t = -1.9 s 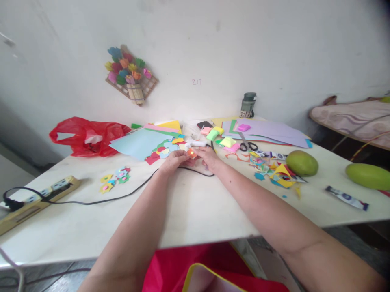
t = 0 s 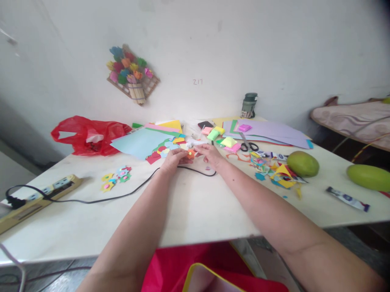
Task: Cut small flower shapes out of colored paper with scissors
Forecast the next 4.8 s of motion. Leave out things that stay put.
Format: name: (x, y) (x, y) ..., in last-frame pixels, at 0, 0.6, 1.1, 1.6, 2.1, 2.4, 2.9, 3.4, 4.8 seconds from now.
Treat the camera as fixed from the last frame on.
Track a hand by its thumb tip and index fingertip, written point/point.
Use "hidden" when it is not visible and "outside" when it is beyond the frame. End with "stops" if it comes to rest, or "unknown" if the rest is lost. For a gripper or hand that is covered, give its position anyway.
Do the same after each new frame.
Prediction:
left hand: (190, 153)/(188, 154) (188, 148)/(188, 149) (189, 147)/(191, 151) (188, 146)/(188, 152) (169, 141)/(170, 146) (176, 142)/(176, 147) (189, 154)/(188, 155) (190, 152)/(187, 154) (194, 156)/(191, 157)
right hand: (194, 148)/(194, 150) (198, 146)/(197, 150) (195, 149)/(196, 152) (194, 152)/(195, 156) (196, 150)/(197, 154) (196, 150)/(198, 153) (198, 149)/(198, 153) (203, 145)/(205, 152) (194, 150)/(194, 155)

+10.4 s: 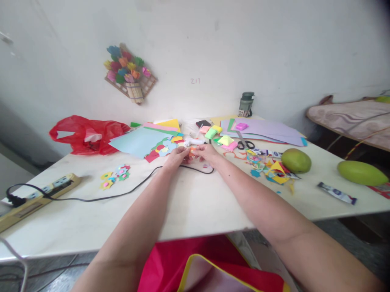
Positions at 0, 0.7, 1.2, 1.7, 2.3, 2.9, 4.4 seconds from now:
right hand: (191, 152)/(195, 153) (191, 151)/(193, 153) (191, 151)/(193, 153) (193, 147)/(195, 150) (195, 144)/(195, 147) (195, 149)/(195, 150) (193, 153)/(194, 154)

